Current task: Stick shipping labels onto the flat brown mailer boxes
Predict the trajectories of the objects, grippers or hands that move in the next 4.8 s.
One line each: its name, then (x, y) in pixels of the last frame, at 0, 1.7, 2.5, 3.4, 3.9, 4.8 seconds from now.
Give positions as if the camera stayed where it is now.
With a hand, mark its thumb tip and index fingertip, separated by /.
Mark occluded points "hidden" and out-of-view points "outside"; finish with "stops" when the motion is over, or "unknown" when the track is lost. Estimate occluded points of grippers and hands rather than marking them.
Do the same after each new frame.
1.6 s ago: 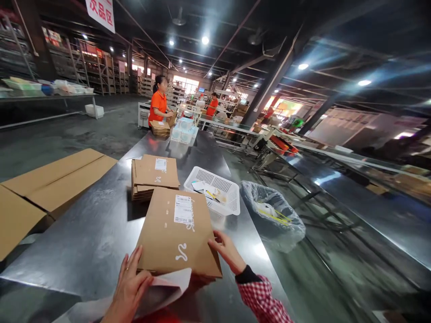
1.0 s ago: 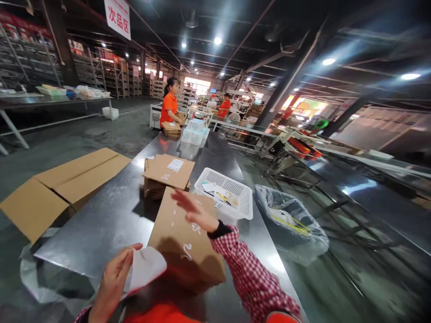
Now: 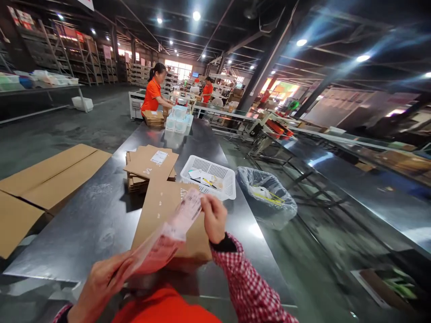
flat brown mailer box: (165, 215) hidden (152, 160) (152, 160) (152, 160) hidden
flat brown mailer box: hidden (167, 220) (167, 220) (167, 220) (167, 220) (154, 176)
long strip of shipping labels: (148, 253) (117, 268) (129, 260) (161, 288) (137, 289) (114, 267)
white shipping label: (187, 212) hidden (158, 153) (158, 153) (158, 153) hidden
white shipping label: hidden hidden hidden (172, 199) (168, 202) (161, 174)
left hand: (131, 267)/(137, 258) (99, 267)/(113, 257) (123, 269)/(129, 258) (145, 264)/(149, 261) (144, 261)/(150, 258) (101, 245)/(115, 232)

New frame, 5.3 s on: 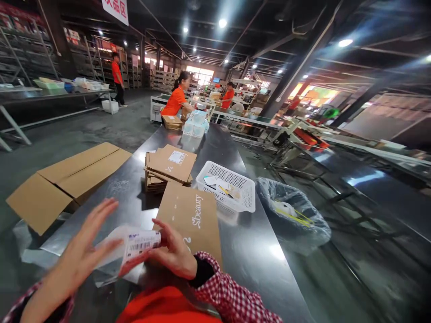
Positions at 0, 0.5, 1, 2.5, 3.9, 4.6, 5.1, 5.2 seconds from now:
flat brown mailer box: (190, 220) (190, 220) (190, 220) (176, 165) (171, 165) stops
long strip of shipping labels: (129, 249) (158, 254) (170, 276) (134, 258) (167, 283) (158, 272) (156, 273) (160, 277)
white shipping label: (141, 245) (161, 247) (190, 203) (181, 154) (176, 160) stops
left hand: (123, 230)/(121, 204) (155, 255)/(158, 249) (157, 261)/(161, 260) (131, 229)/(136, 221) (158, 262)/(161, 263) (156, 264)/(159, 264) (150, 261)/(152, 261) (152, 266)/(151, 268)
right hand: (145, 256)/(148, 223) (167, 256)/(169, 253) (192, 197)/(196, 190) (201, 166)/(199, 164) (192, 203)/(195, 194) (182, 203)/(187, 191) (212, 227)/(212, 220) (214, 243)/(213, 233)

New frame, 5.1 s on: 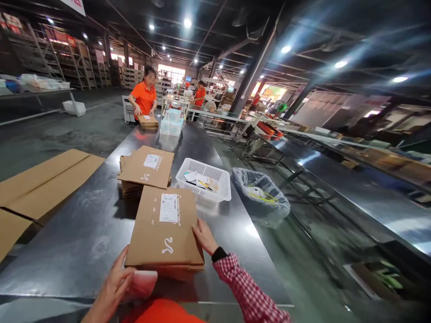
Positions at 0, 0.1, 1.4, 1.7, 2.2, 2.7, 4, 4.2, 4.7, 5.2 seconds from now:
flat brown mailer box: (166, 227) (166, 228) (149, 168) (149, 168) (149, 168) (149, 168) hidden hidden hidden hidden
flat brown mailer box: hidden hidden (170, 231) (170, 231) (170, 231) (170, 231) (153, 182) (150, 174) stops
long strip of shipping labels: (141, 284) (146, 286) (63, 269) (80, 280) (135, 288) (169, 285) (140, 277) (135, 278) (143, 288) (161, 281)
white shipping label: (170, 208) (171, 209) (152, 162) (152, 162) (152, 162) (152, 162) hidden hidden hidden hidden
white shipping label: hidden hidden (59, 298) (78, 280) (134, 280) (176, 210) (158, 175) (154, 168) stops
white shipping label: hidden hidden hidden hidden hidden hidden hidden hidden (144, 283) (188, 210)
left hand: (133, 273)/(136, 272) (135, 278)/(136, 279) (35, 240)/(56, 229) (77, 288)/(83, 251) (132, 281)/(133, 258) (151, 281)/(155, 276) (123, 267)/(130, 263) (119, 265)/(126, 260) (139, 284)/(141, 273) (146, 266)/(145, 269)
right hand: (194, 222)/(194, 215) (197, 238)/(195, 228) (81, 292)/(81, 283) (95, 278)/(99, 278) (149, 273)/(146, 274) (178, 205)/(179, 195) unknown

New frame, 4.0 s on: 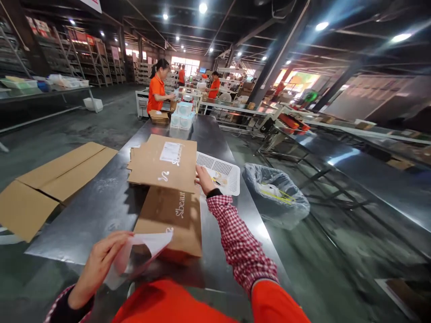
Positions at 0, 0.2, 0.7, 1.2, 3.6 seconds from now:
long strip of shipping labels: (140, 254) (136, 254) (141, 262) (162, 262) (96, 263)
white shipping label: hidden hidden (142, 258) (192, 200) hidden
left hand: (125, 243)/(132, 241) (122, 240)/(129, 239) (138, 259)/(141, 250) (148, 248)/(148, 250) (84, 261)/(99, 255)

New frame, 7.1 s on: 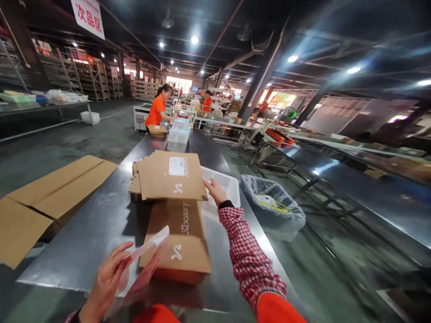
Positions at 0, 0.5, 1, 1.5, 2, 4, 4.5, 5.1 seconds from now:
flat brown mailer box: (172, 176) (160, 174) (160, 174) (160, 174) (160, 174) hidden hidden hidden
long strip of shipping labels: (145, 260) (136, 284) (161, 277) (166, 285) (163, 285) outside outside outside
white shipping label: (178, 166) (165, 169) (165, 169) (165, 169) (165, 169) hidden hidden hidden
white shipping label: hidden hidden hidden (176, 220) (176, 219) (162, 167) stops
left hand: (129, 262)/(134, 258) (130, 290)/(130, 261) (146, 280)/(150, 278) (159, 276)/(160, 279) (156, 276)/(157, 279) (101, 322)/(106, 322) outside outside
right hand: (202, 186)/(202, 179) (148, 273)/(147, 271) unknown

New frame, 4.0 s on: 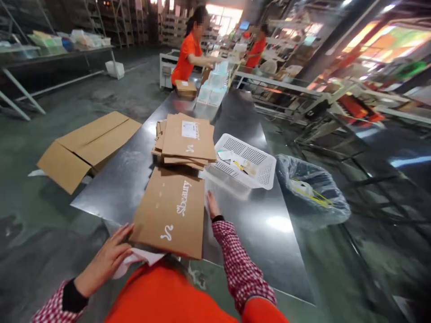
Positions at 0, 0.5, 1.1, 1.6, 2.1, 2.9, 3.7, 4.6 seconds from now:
flat brown mailer box: (171, 210) (166, 213) (166, 213) (166, 213) (166, 213) (208, 217) (187, 133) (187, 133)
long strip of shipping labels: (138, 259) (87, 262) (112, 261) (151, 265) (153, 257) (154, 262) (102, 260) (145, 247)
white shipping label: hidden hidden (115, 258) (177, 194) (174, 194) (211, 196) (192, 128) (192, 128)
white shipping label: hidden hidden hidden (156, 262) (156, 255) (159, 262) hidden (169, 213)
left hand: (128, 251)/(131, 251) (44, 271)/(60, 250) (106, 269)/(109, 253) (129, 258)/(133, 257) (138, 251)/(142, 251) (134, 262)/(133, 274) (93, 258)/(97, 249) (126, 255)/(135, 247)

